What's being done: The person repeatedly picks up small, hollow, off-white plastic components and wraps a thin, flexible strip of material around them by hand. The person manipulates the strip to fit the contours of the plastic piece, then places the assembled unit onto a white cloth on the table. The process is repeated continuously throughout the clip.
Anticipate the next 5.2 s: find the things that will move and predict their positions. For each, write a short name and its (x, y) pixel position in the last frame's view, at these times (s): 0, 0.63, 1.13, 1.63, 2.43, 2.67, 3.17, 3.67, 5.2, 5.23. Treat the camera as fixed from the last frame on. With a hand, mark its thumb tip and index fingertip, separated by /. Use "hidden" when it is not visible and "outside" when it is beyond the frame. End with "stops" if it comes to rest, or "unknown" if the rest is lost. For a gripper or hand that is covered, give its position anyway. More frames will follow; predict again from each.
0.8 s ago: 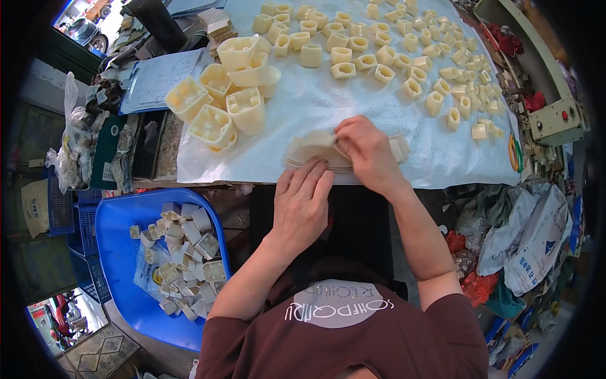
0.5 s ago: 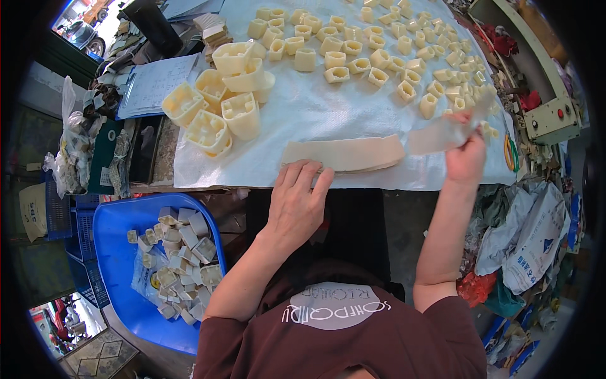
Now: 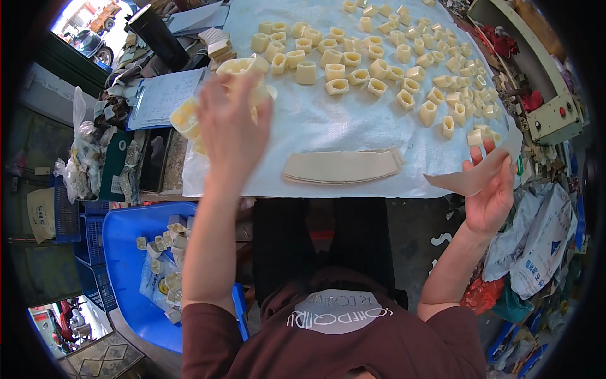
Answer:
thin beige flexible strip: (473, 177) (454, 186) (331, 184) (355, 146) (370, 153) (378, 178) (342, 248) (342, 246) (357, 233) (358, 233)
large hollow off-white plastic block: (237, 72) (209, 61) (241, 68) (247, 64) (200, 61) (220, 108) (313, 239) (316, 241) (313, 248) (313, 248)
second large hollow off-white plastic block: (240, 86) (228, 79) (252, 90) stops
left hand: (260, 104)/(257, 77) (211, 71)/(205, 50) (243, 85)/(240, 62) (253, 75)/(246, 59) (193, 55)/(202, 51) (226, 126)/(219, 95) (315, 256)/(322, 229) (317, 258)/(324, 230) (317, 279)/(314, 259) (315, 280)/(313, 260)
right hand: (507, 155)/(500, 138) (472, 169)/(471, 161) (335, 174)/(316, 160) (359, 136)/(347, 129) (376, 144)/(362, 140) (378, 188)/(375, 171) (336, 248)/(345, 241) (334, 251)/(345, 246) (362, 234)/(352, 217) (361, 233)/(351, 217)

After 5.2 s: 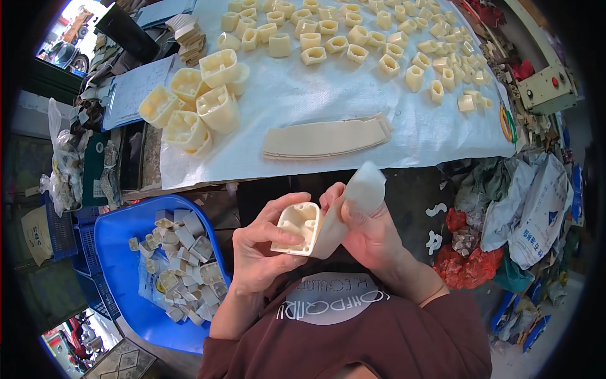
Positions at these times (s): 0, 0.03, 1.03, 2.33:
thin beige flexible strip: (347, 208) (348, 209) (354, 193) (344, 221)
large hollow off-white plastic block: (298, 229) (299, 229) (306, 222) (318, 236)
left hand: (307, 263)/(301, 242) (305, 265)/(300, 244) (327, 250)/(303, 239) (328, 270)/(323, 242)
right hand: (352, 210)/(339, 191) (350, 209)/(339, 192) (338, 207)/(329, 198) (341, 216)/(346, 210)

